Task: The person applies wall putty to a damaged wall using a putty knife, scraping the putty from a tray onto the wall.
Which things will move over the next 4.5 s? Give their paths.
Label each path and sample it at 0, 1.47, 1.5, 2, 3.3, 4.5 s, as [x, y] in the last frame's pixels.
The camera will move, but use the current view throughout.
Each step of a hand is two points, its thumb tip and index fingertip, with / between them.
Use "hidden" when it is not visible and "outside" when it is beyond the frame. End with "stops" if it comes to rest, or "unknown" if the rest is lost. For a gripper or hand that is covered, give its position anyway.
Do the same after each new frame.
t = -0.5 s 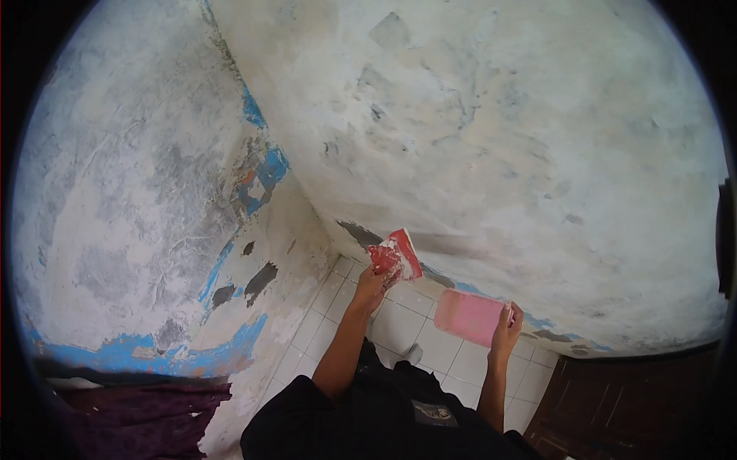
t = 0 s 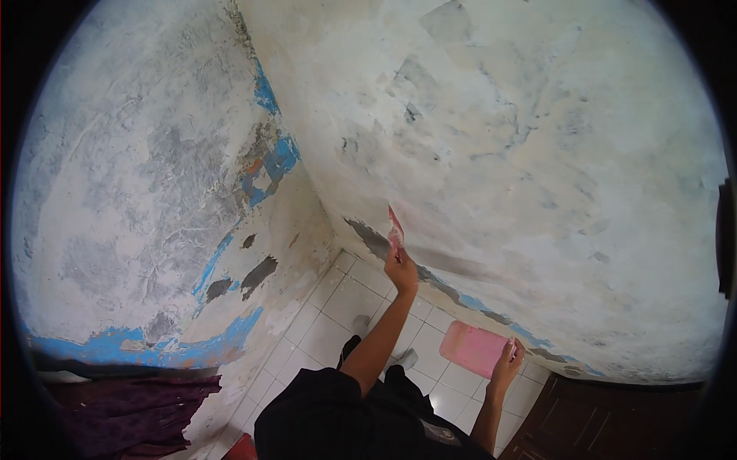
red putty knife: [395, 231] [375, 216] [380, 216] [376, 244] [422, 317] [555, 392]
pink plastic tray: [476, 348] [488, 354] [488, 354] [475, 344] [475, 367] [543, 408]
left hand: [403, 250]/[395, 238] [387, 229]/[380, 219] [393, 229]/[384, 217] [384, 239]/[386, 240] [415, 323]/[415, 313] [554, 387]/[544, 390]
right hand: [510, 342]/[512, 342] [521, 346]/[521, 344] [520, 346]/[520, 344] [512, 340]/[511, 337] [506, 371]/[508, 367] [565, 411]/[561, 407]

